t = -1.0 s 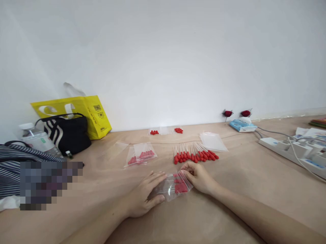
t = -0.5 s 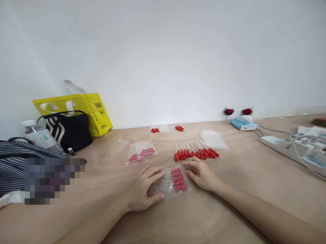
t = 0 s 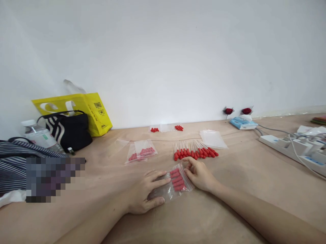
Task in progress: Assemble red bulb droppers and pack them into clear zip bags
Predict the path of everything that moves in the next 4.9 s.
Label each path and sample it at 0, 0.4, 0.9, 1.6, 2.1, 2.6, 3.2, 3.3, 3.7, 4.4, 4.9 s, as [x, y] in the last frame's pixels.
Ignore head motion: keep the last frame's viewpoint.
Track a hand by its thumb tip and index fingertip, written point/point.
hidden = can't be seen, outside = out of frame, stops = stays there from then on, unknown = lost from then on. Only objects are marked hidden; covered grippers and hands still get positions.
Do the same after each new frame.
clear zip bag of red droppers: [170, 184] [169, 183] [167, 184] [167, 184] [167, 185] [165, 188] [155, 159] [155, 135] [153, 144] stops
clear zip bag: [122, 142] [122, 142] [122, 142] [122, 142] [122, 142] [122, 142] [122, 142] [122, 142] [122, 142] [112, 143] [160, 174]
left hand: [163, 202]/[171, 180] [164, 200]/[169, 176] [164, 201]/[171, 175] [164, 202]/[171, 175] [164, 202]/[171, 176] [170, 175]/[168, 165] [156, 154]/[157, 147] [155, 140]/[156, 135] [148, 148]/[157, 146] [105, 149]/[106, 149] [148, 186]/[154, 172]
right hand: [187, 170]/[181, 162] [183, 169]/[186, 176] [183, 177]/[188, 181] [182, 181]/[181, 171] [184, 180]/[181, 171] [185, 178]/[181, 170] [185, 179]/[183, 172] [186, 178]/[183, 172] [186, 179]/[183, 173] [187, 176]/[184, 172] [193, 161]/[191, 160]

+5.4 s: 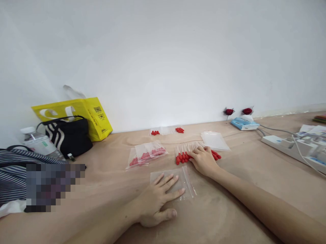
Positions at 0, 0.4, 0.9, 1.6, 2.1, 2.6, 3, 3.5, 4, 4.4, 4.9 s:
red bulb dropper: hidden [196, 149] [202, 165] [184, 176] [177, 187] stops
red bulb dropper: hidden hidden hidden hidden hidden [204, 152] [208, 148] [213, 145] [199, 164] [178, 179] [178, 184]
left hand: [176, 217]/[185, 190] [164, 202]/[172, 185] [164, 202]/[170, 183] [164, 197]/[170, 178] [164, 197]/[171, 181] [165, 197]/[173, 186] [164, 198]/[173, 187] [163, 195]/[172, 185] [164, 195]/[172, 184] [164, 195]/[171, 176] [164, 195]/[171, 179]
right hand: [190, 159]/[188, 157] [201, 149]/[197, 151] [208, 149]/[208, 158] [195, 174]/[194, 174] [187, 184]/[186, 187] [201, 154]/[204, 155] [208, 147]/[208, 149] [225, 138]/[220, 142] [206, 151]/[205, 158] [187, 171]/[189, 175] [184, 173]/[187, 179]

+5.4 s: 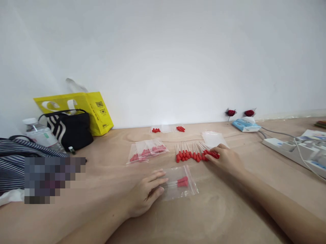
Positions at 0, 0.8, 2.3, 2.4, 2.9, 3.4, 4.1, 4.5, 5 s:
red bulb dropper: [208, 151] [205, 160] [173, 178] [173, 178] [173, 178] [169, 178] hidden hidden hidden
red bulb dropper: hidden hidden [209, 151] [209, 150] [207, 145] [205, 160] [173, 177] [173, 175] [170, 173]
left hand: [161, 189]/[170, 181] [159, 188]/[166, 178] [161, 191]/[169, 178] [161, 189]/[168, 178] [162, 191]/[168, 178] [158, 190]/[165, 176] [160, 191]/[164, 167] [160, 191]/[165, 168] [161, 191]/[166, 173]
right hand: [208, 154]/[210, 155] [214, 151]/[213, 154] [207, 153]/[208, 153] [209, 151]/[210, 152] [213, 146]/[211, 149] [212, 156]/[210, 159] [185, 170]/[181, 169] [184, 173]/[181, 173] [188, 166]/[186, 170]

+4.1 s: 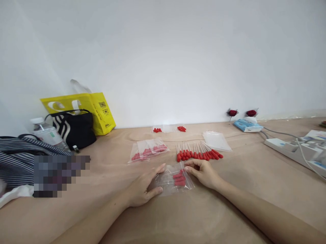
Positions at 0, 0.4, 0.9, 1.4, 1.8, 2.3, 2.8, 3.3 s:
red bulb dropper: hidden hidden hidden [203, 154] [209, 145] [200, 159] [186, 170] [173, 175]
left hand: [161, 189]/[165, 166] [161, 190]/[166, 167] [162, 189]/[167, 172] stops
right hand: [185, 169]/[182, 168] [184, 172]/[181, 172] [189, 165]/[187, 170] [206, 159]/[203, 158] [219, 142]/[215, 145] [208, 150]/[208, 155] [195, 163]/[196, 166] [183, 174]/[184, 175]

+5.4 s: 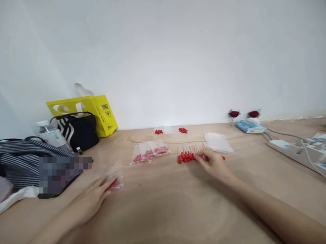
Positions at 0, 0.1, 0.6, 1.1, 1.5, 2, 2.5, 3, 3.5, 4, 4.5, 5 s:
clear zip bag: [110, 180] [112, 169] [125, 155] [123, 157] stops
clear zip bag: [219, 142] [219, 142] [216, 141] [194, 160] [159, 189] [167, 183] [169, 183] [171, 182] [171, 182] [170, 181] [170, 181] [173, 180]
red bulb dropper: hidden hidden hidden hidden hidden hidden hidden hidden [190, 146] [205, 164] [191, 174] [172, 178]
left hand: [110, 189]/[116, 177] [115, 177]/[120, 166] [119, 159]/[123, 150] [167, 159]/[170, 162] [166, 178]/[167, 167] [173, 197]/[173, 171] [168, 189]/[172, 171] [170, 192]/[173, 172] [169, 192]/[172, 172] [168, 190]/[171, 172] [169, 190]/[172, 172] [168, 182]/[174, 175]
right hand: [199, 157]/[195, 158] [215, 144]/[214, 143] [225, 145]/[227, 146] unknown

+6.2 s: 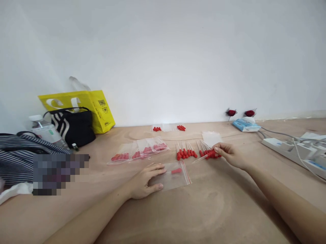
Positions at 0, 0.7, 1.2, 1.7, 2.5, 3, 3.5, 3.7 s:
red bulb dropper: [204, 157] [182, 173] [172, 175] stops
red bulb dropper: hidden hidden [194, 152] [202, 145] [196, 163] [173, 172] stops
right hand: [215, 148]/[214, 154] [190, 171]/[189, 171] [194, 159]/[194, 159] [209, 145]/[207, 146] [203, 154]/[202, 158] [185, 172]/[182, 174] [185, 156]/[182, 152] [186, 154]/[183, 153]

